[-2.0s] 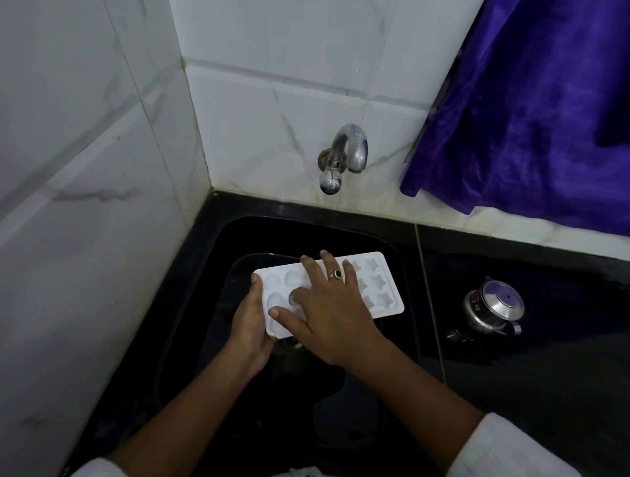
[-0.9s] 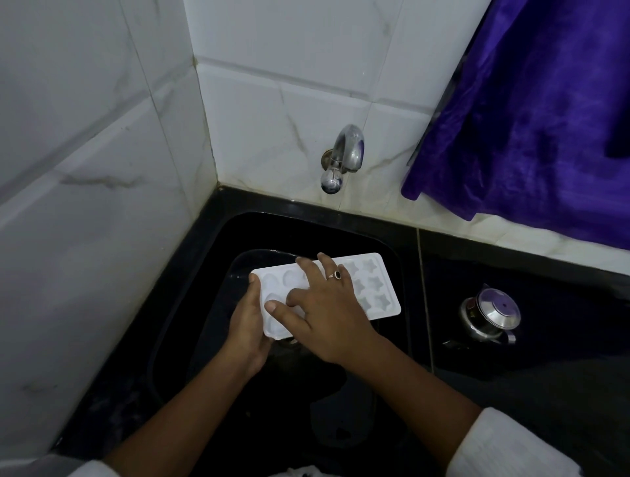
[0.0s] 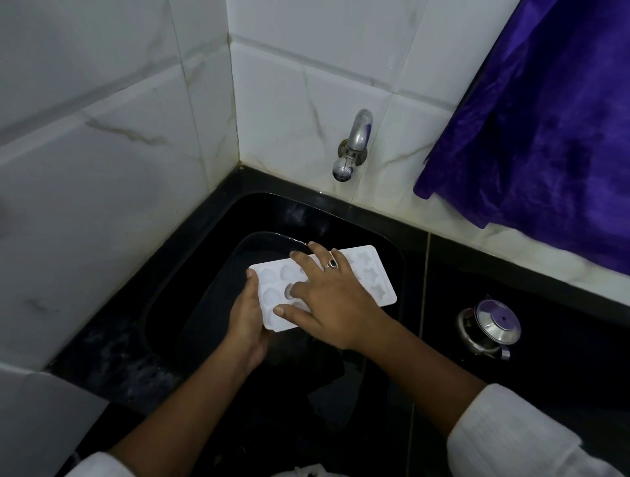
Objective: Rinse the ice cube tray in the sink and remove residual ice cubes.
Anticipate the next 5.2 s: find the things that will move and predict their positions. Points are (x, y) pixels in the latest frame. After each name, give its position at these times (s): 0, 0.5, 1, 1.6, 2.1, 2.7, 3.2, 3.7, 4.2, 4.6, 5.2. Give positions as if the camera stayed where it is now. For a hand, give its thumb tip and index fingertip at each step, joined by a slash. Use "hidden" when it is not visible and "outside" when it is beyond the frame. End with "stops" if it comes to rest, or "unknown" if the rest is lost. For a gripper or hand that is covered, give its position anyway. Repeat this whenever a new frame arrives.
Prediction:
left hand: (252, 268)/(283, 278) (238, 268)/(271, 276) (248, 271)/(279, 280) (250, 269)/(283, 278) (251, 272)/(283, 283) (252, 271)/(283, 281) (253, 272)/(284, 281) (256, 272)/(286, 281) stops
right hand: (279, 302)/(291, 297) (319, 297)/(317, 292) (314, 289)/(303, 290) (322, 294)/(306, 292) (319, 293)/(308, 293) (317, 289)/(306, 295) (321, 291)/(308, 294) (322, 292)/(310, 294) (330, 291)/(315, 294) stops

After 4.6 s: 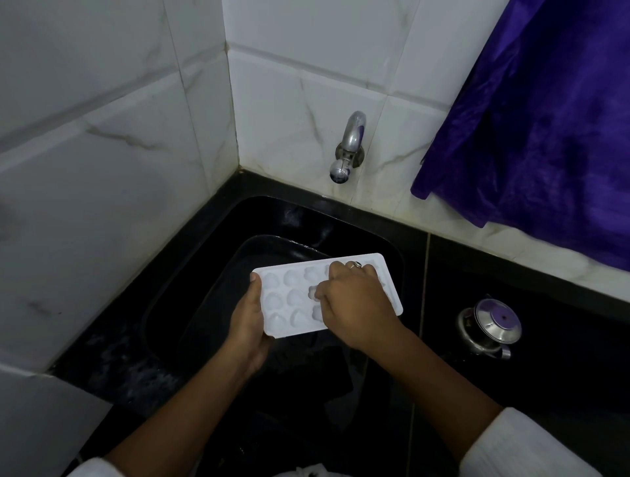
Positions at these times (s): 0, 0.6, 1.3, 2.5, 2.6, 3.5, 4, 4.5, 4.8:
right hand: (324, 293)/(312, 293) (323, 293)/(312, 291) (319, 286)/(311, 291) (320, 296)/(309, 298) (321, 294)/(309, 295) (323, 295)/(315, 296) (321, 295)/(312, 296) (315, 293)/(309, 300) (315, 303)/(305, 303)

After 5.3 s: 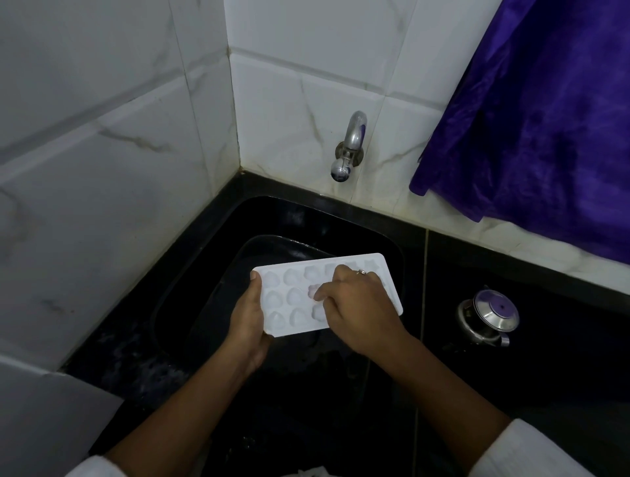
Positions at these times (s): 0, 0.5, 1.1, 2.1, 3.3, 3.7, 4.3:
white ice cube tray: (327, 294) (319, 291) (304, 273) (289, 270) (293, 265) (295, 261) (296, 260)
left hand: (255, 272)/(285, 282) (248, 267)/(279, 277) (237, 246)/(269, 258) (226, 238)/(257, 252) (233, 233)/(264, 246) (236, 230)/(265, 244) (237, 230)/(267, 242)
right hand: (330, 292)/(314, 297) (330, 285)/(324, 293) (315, 260)/(311, 273) (299, 258)/(297, 266) (312, 251)/(307, 257) (324, 257)/(320, 260) (328, 256)/(323, 260)

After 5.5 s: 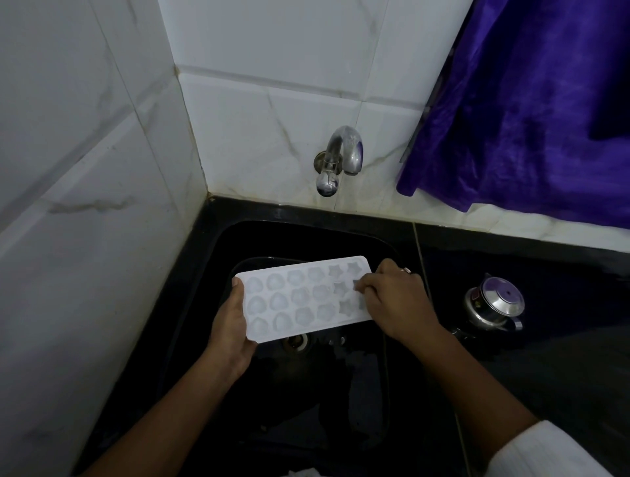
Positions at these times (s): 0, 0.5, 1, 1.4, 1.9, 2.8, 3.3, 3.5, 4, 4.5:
white ice cube tray: (308, 299) (307, 296) (307, 294) (307, 297) (310, 298) (312, 300) (317, 303) (315, 300) (317, 303) (331, 309)
left hand: (237, 278)/(269, 282) (236, 278)/(269, 282) (233, 277)/(267, 280) (237, 278)/(270, 283) (237, 279)/(271, 284) (240, 280)/(273, 286) (245, 281)/(278, 288) (243, 281)/(276, 287) (244, 287)/(276, 290) (255, 303)/(286, 303)
right hand: (366, 282)/(355, 283) (365, 282)/(355, 280) (352, 289)/(352, 278) (352, 292)/(352, 281) (354, 292)/(354, 283) (356, 294)/(356, 286) (366, 308)/(377, 278) (367, 301)/(376, 290) (368, 316)/(365, 306) (383, 319)/(378, 303)

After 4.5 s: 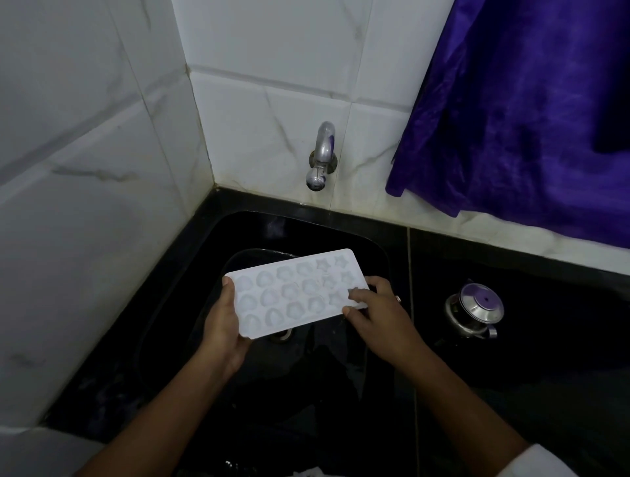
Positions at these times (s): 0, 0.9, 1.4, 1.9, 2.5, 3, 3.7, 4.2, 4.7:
white ice cube tray: (299, 293) (300, 306) (300, 304) (304, 312) (299, 306) (297, 302) (296, 307) (301, 310) (304, 310)
left hand: (226, 276)/(259, 283) (226, 293)/(257, 297) (227, 294)/(258, 298) (231, 298)/(262, 302) (226, 295)/(258, 299) (223, 293)/(257, 296) (220, 300)/(253, 303) (228, 299)/(260, 302) (234, 299)/(265, 303)
right hand: (347, 308)/(348, 294) (346, 319)/(349, 311) (350, 317)/(351, 311) (348, 321)/(352, 323) (343, 316)/(347, 302) (335, 315)/(330, 304) (329, 322)/(327, 313) (333, 324)/(332, 315) (338, 323)/(336, 315)

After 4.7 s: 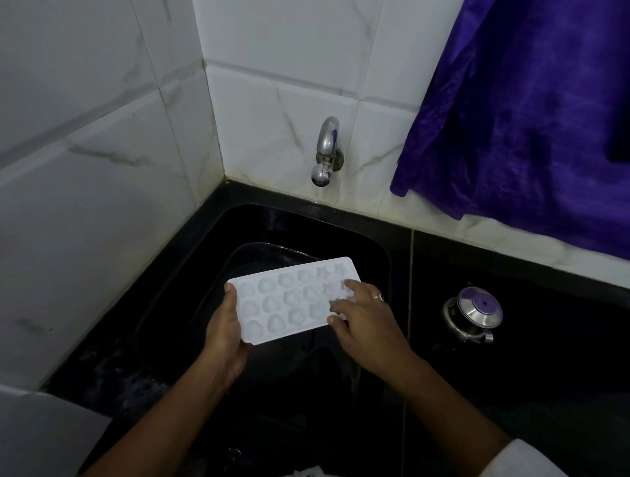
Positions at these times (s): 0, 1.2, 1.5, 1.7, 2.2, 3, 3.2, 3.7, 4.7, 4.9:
right hand: (331, 315)/(330, 307) (329, 313)/(330, 304) (332, 311)/(334, 302) (333, 316)/(319, 307) (331, 317)/(316, 307) (315, 320)/(310, 312) (316, 319)/(314, 311) (315, 318)/(319, 310) (317, 318)/(316, 307) (318, 317)/(314, 307)

